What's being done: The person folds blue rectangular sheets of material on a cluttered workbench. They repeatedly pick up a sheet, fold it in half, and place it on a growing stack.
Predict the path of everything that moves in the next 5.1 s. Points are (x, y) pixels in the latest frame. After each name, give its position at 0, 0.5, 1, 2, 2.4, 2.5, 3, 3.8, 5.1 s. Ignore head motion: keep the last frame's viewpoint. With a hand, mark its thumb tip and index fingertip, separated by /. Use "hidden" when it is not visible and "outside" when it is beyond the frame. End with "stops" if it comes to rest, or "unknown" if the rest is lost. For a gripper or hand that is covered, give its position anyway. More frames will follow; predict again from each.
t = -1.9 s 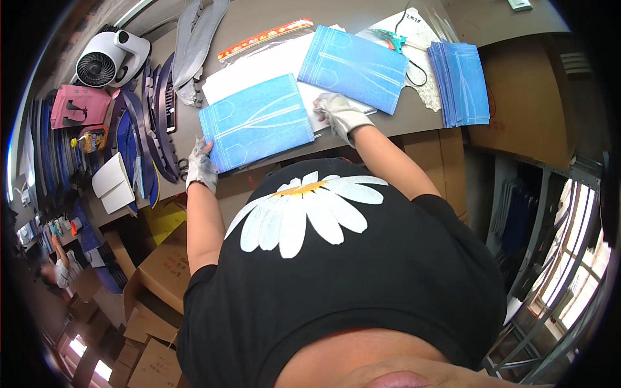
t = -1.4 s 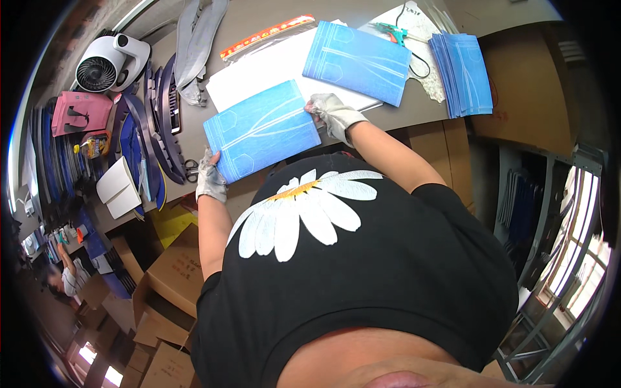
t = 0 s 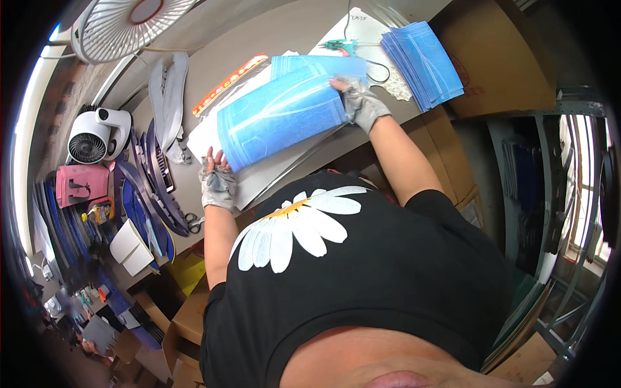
bundle of blue denim-print sleeves: (281, 115) (286, 111) (274, 122) (263, 130) (251, 137) (253, 135) (246, 157) (237, 169) (200, 189)
folded blue denim-print sheet: hidden hidden hidden (343, 102) (340, 91) (335, 87) (331, 86) (331, 86) hidden
left hand: (206, 158)/(210, 149) (233, 123)/(229, 123) (225, 140)/(222, 135) (216, 146)/(216, 144) (207, 155)/(207, 152) (207, 155)/(207, 151) (201, 179)/(202, 175) (197, 192)/(199, 185) (173, 230)/(176, 217)
right hand: (332, 79)/(323, 80) (329, 96)/(327, 96) (330, 97)/(329, 104) (380, 90)/(381, 91) (394, 90)/(392, 91) (391, 86)/(387, 86) (280, 144)/(286, 147) (265, 147)/(274, 149) (328, 97)/(329, 84)

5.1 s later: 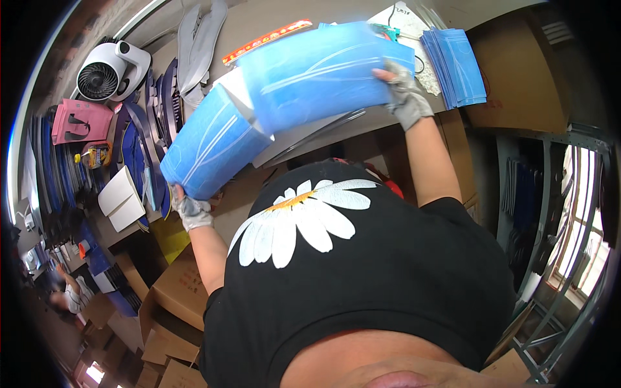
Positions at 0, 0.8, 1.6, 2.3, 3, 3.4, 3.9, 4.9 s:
bundle of blue denim-print sleeves: (212, 144) (255, 124) (255, 131) (235, 145) (237, 103) (284, 97) (310, 91) (243, 141)
folded blue denim-print sheet: (315, 75) (368, 65) (368, 65) (368, 65) hidden hidden hidden hidden
folded blue denim-print sheet: hidden hidden hidden (315, 120) (370, 59) (376, 57) stops
left hand: (175, 184)/(178, 172) (211, 154)/(209, 151) (205, 156)/(201, 153) (185, 170)/(188, 161) (185, 140)/(186, 122) (200, 133)/(206, 113) (228, 110)/(232, 102) (196, 155)/(198, 149)
right hand: (372, 69)/(371, 60) (300, 92)/(302, 98) (301, 106)/(307, 109) (341, 121)/(336, 106) (402, 64)/(398, 67) (341, 76)/(331, 72) (360, 69)/(349, 71) (339, 123)/(350, 119)

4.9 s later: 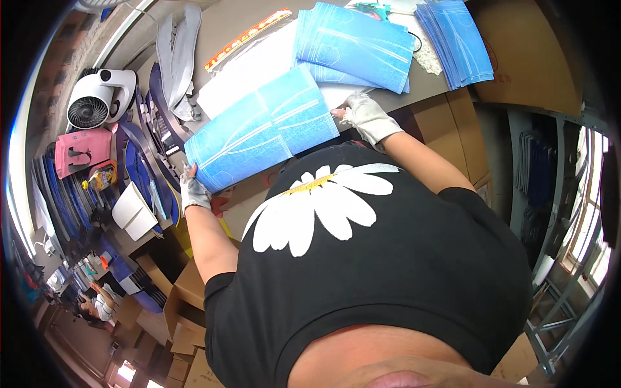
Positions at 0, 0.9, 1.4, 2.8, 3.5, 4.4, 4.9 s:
bundle of blue denim-print sleeves: (240, 142) (228, 147) (252, 132) (249, 145) (262, 127) hidden hidden
stack of blue denim-print sleeves: (335, 76) (335, 76) (335, 76) (335, 76) (335, 76) (343, 59) (327, 40)
folded blue denim-print sheet: (301, 110) (309, 101) (367, 43) (364, 44) (364, 44) hidden hidden
left hand: (195, 165)/(197, 156) (184, 167)/(190, 158) (206, 151)/(206, 141) (225, 191)/(229, 188) (278, 159)/(261, 140) (347, 66)/(329, 74) (319, 62)/(305, 49)
right hand: (331, 115)/(345, 108) (346, 88)/(344, 80) (404, 63)/(410, 63) (277, 107)/(283, 88) (288, 109)/(280, 102) (350, 35)/(353, 21) (367, 23)/(361, 13)

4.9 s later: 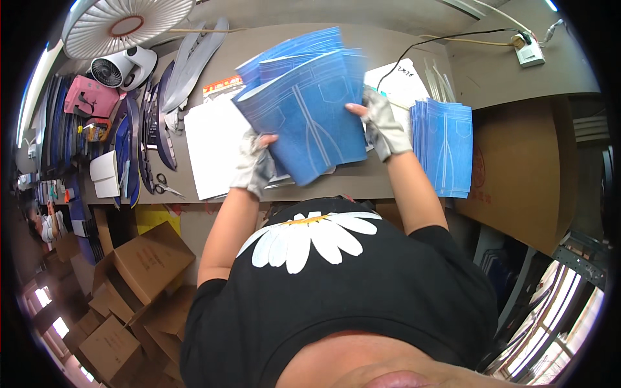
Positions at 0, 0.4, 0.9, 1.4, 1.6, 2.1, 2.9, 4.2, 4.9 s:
stack of blue denim-print sleeves: (305, 112) (283, 139) (275, 129) (279, 131) (277, 132) (276, 131) (275, 130) (269, 118) (273, 127)
left hand: (276, 136)/(273, 118) (241, 134)/(233, 107) (243, 123)/(229, 114) (265, 132)/(249, 114) (266, 137)/(250, 117) (259, 106)/(245, 88) (245, 129)/(228, 130) (245, 120)/(234, 108) (254, 138)/(254, 115)
right hand: (346, 109)/(349, 95) (334, 112)/(327, 97) (307, 114)/(315, 104) (298, 152)/(300, 127) (286, 139)/(290, 115) (293, 143)/(301, 120) (296, 128)/(314, 122) (307, 118)/(317, 101) (286, 103)/(302, 81)

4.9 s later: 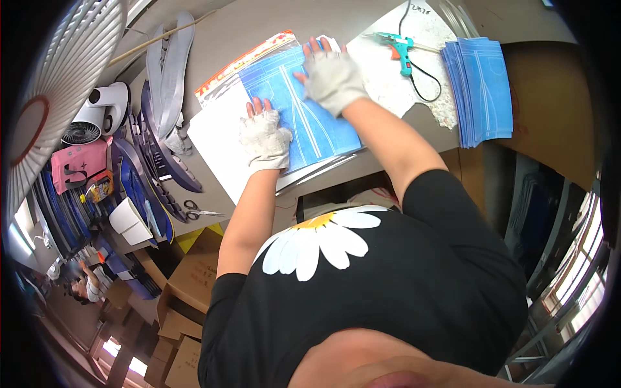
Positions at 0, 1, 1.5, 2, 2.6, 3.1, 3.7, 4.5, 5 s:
stack of blue denim-print sleeves: (299, 109) (302, 108) (315, 120) (434, 164) (517, 185) (483, 89) (486, 94) stops
stack of large white sheets: (225, 136) (225, 136) (225, 136) (225, 136) (225, 136) (225, 136) (286, 114) (281, 127) (285, 121)
left hand: (277, 126)/(267, 101) (294, 166)/(267, 145) (281, 129)/(268, 118) (340, 130)/(351, 107) (462, 142)/(486, 144) (455, 87)/(454, 84) (258, 140)/(236, 139) (220, 154)/(215, 148) (224, 159)/(210, 148)
right hand: (301, 75)/(309, 46) (327, 116)/(336, 88) (332, 122)/(343, 107) (436, 114)/(423, 108) (525, 145)/(523, 131) (497, 87)/(506, 78) (419, 109)/(419, 88) (352, 114)/(365, 93) (364, 87)/(360, 86)

